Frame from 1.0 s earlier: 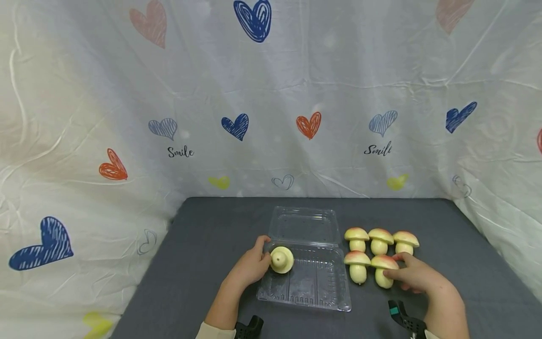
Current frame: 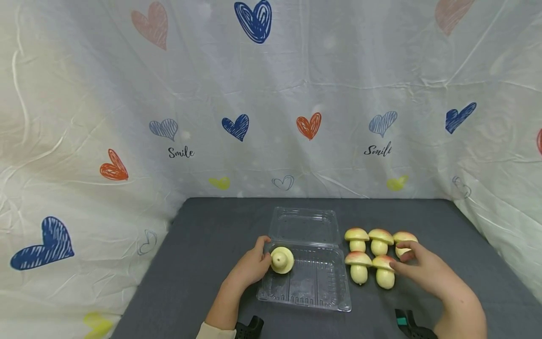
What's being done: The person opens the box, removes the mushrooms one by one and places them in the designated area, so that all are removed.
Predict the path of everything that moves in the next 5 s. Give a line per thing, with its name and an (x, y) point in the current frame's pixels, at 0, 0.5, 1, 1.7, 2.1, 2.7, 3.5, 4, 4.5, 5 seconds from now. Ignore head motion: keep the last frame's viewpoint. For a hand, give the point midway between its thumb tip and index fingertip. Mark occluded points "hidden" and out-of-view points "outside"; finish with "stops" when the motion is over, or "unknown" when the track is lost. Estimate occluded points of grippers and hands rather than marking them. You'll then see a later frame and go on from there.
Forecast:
pale yellow mushroom: (282, 260) (282, 260) (282, 260) (282, 260) (282, 260) (282, 260) (282, 260) (279, 271) (279, 277) (278, 285)
right hand: (391, 253) (371, 248) (351, 246) (324, 251) (311, 256) (296, 264) (282, 272) (278, 277) (276, 281) (278, 284)

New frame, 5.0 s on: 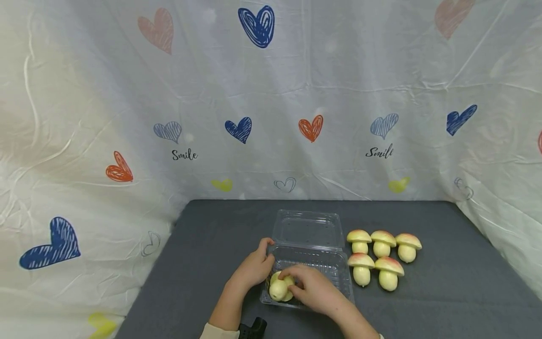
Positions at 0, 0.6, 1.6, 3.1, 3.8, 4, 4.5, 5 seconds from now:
pale yellow mushroom: (281, 286) (286, 286) (287, 285) (311, 267) (326, 261) (333, 259) (345, 259) (362, 257)
right hand: (281, 285) (287, 281) (286, 281) (312, 261) (328, 257) (334, 254) (345, 254) (362, 253)

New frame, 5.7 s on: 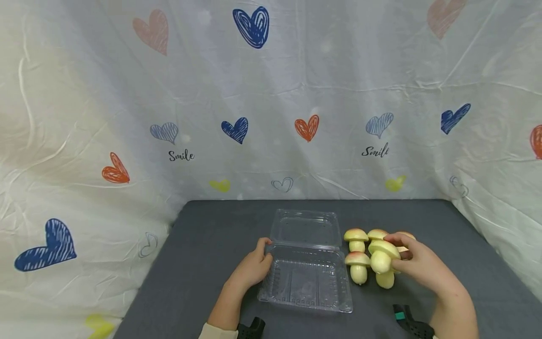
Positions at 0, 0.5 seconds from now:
pale yellow mushroom: (383, 256) (398, 260)
right hand: (385, 251) (401, 253)

